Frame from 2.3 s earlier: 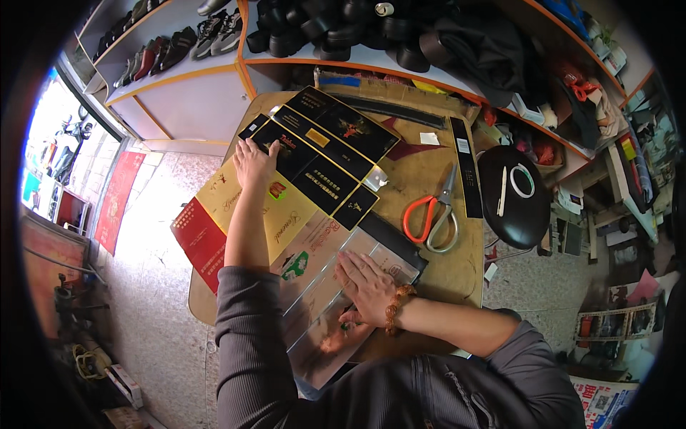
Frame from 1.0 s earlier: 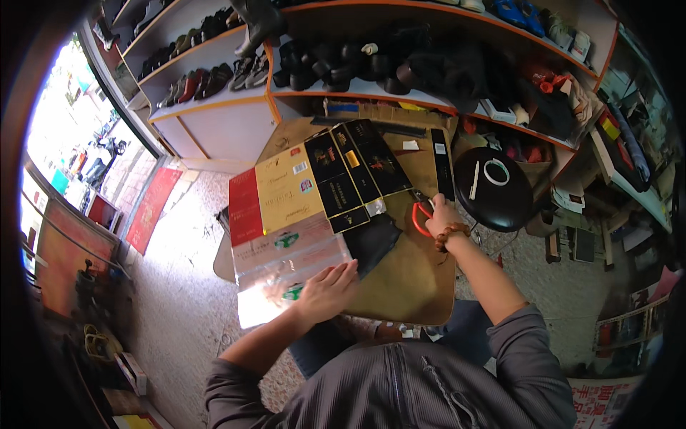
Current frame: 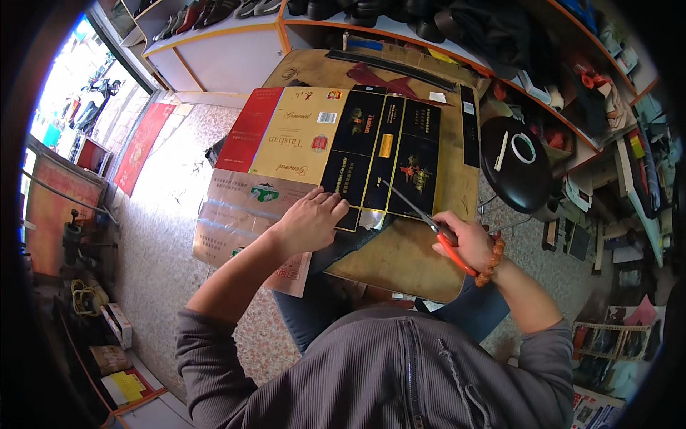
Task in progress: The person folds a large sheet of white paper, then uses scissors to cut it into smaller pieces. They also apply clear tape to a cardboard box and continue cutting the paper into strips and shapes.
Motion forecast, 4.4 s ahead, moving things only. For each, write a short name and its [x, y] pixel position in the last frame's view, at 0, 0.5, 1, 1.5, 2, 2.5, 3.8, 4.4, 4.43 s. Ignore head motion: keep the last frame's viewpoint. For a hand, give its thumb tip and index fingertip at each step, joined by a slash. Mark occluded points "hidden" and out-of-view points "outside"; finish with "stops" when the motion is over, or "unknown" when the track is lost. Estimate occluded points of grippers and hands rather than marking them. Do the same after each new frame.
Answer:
orange-handled scissors: [435, 227] [421, 204] [383, 213] [407, 214] [420, 202] [421, 202] [400, 199] [389, 198] [389, 198]
rectangular black-and-white card flap: [347, 219] [346, 190] [344, 189] stops
left hand: [331, 229]/[342, 203] [332, 186]/[331, 182] [337, 187]/[336, 180] [338, 182]/[342, 176] stops
right hand: [438, 245]/[437, 221] [435, 206]/[420, 192] [394, 220]/[383, 204] [416, 220]/[409, 204] [427, 210]/[420, 191] [430, 212]/[422, 191] [406, 214]/[403, 188] [390, 219]/[393, 189] [390, 219]/[393, 189]

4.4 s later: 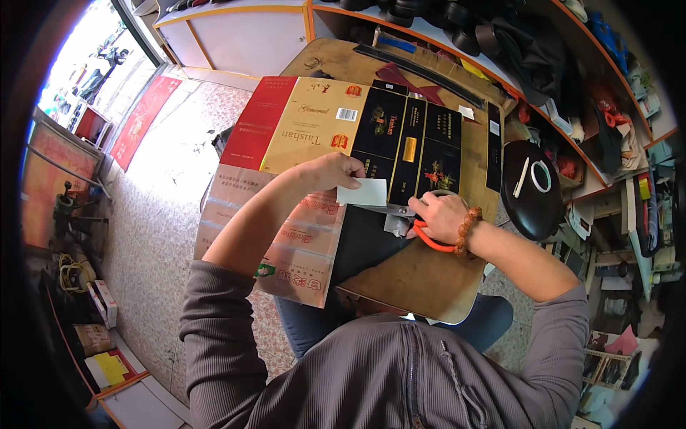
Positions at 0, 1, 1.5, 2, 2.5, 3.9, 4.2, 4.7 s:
orange-handled scissors: [411, 214] [397, 211] [389, 213] [471, 234] [459, 249] [442, 225] [442, 222] [436, 220]
rectangular black-and-white card flap: [362, 193] [363, 190] [365, 182] [390, 283] hidden hidden hidden hidden
left hand: [358, 188]/[359, 183] [359, 186]/[361, 182] [361, 179]/[361, 177] [383, 271]/[384, 265] [400, 241]/[394, 220] [398, 234]/[399, 227] stops
right hand: [408, 235]/[414, 205] [395, 229]/[401, 200] [386, 232]/[390, 202] [461, 258]/[473, 237] [452, 260]/[461, 259] [437, 216]/[442, 244] [440, 220]/[450, 243] [431, 226]/[447, 239]

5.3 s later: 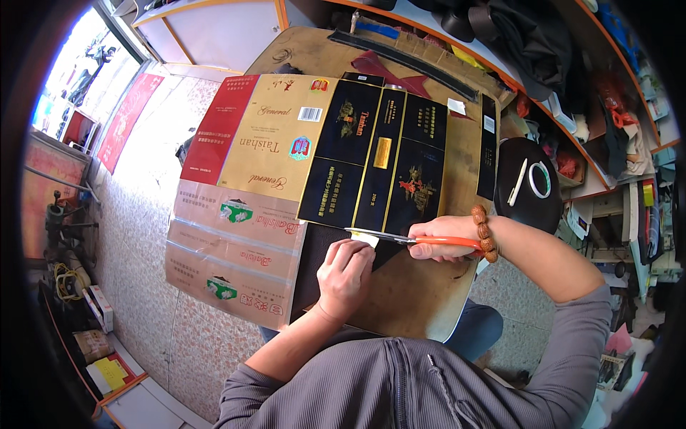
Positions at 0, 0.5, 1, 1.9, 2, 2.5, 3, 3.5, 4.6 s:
orange-handled scissors: [412, 240] [410, 238] [489, 223] [440, 270] [417, 278] [372, 277] [354, 254] [363, 257] [360, 285]
large sheet of joined flattened cartons: [295, 191] [293, 192] [294, 190] [288, 178] [286, 176] [281, 180] [261, 176] [268, 177] [274, 188]
left hand: [368, 255]/[371, 250] [368, 256]/[371, 252] [412, 325]/[417, 318] [323, 188]/[337, 177] [319, 187]/[337, 179] [301, 183]/[321, 177] [246, 196]/[249, 194] [243, 157]/[243, 139] [241, 185]/[239, 159]
right hand: [408, 256]/[425, 254] [405, 256]/[424, 251] [481, 223]/[474, 227] [427, 288]/[425, 268] [408, 294]/[402, 280] [388, 269]/[353, 278] [348, 266]/[339, 261] [347, 275]/[356, 256] [372, 290]/[339, 281]

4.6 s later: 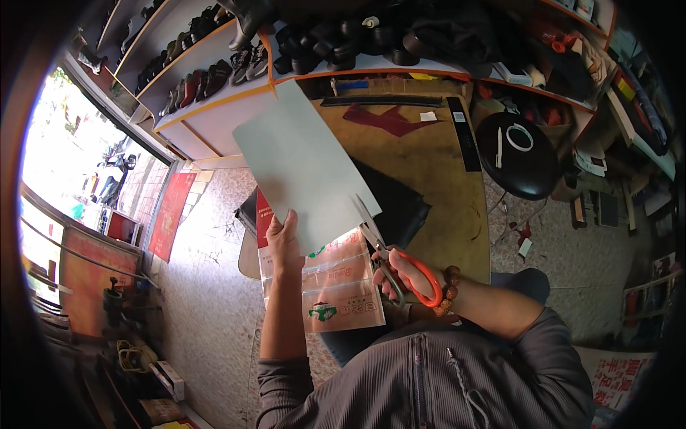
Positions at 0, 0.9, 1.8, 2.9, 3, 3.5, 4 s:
orange-handled scissors: [387, 253] [391, 248] [395, 251] [396, 244] [396, 244] [402, 231] [392, 225]
large sheet of joined flattened cartons: [314, 209] [325, 210] [327, 208] [333, 204] stops
left hand: [291, 212]/[286, 197] [301, 210]/[301, 198] [302, 211]/[303, 198] [312, 214]/[312, 200] [312, 214]/[312, 200] [317, 215]/[318, 203] [324, 217]/[327, 207]
right hand: [393, 248]/[373, 259] [391, 259]/[384, 256] [391, 261]/[389, 260] [391, 252]/[387, 253] [390, 253]/[387, 254] [405, 229]/[400, 241] [395, 225]/[390, 243]

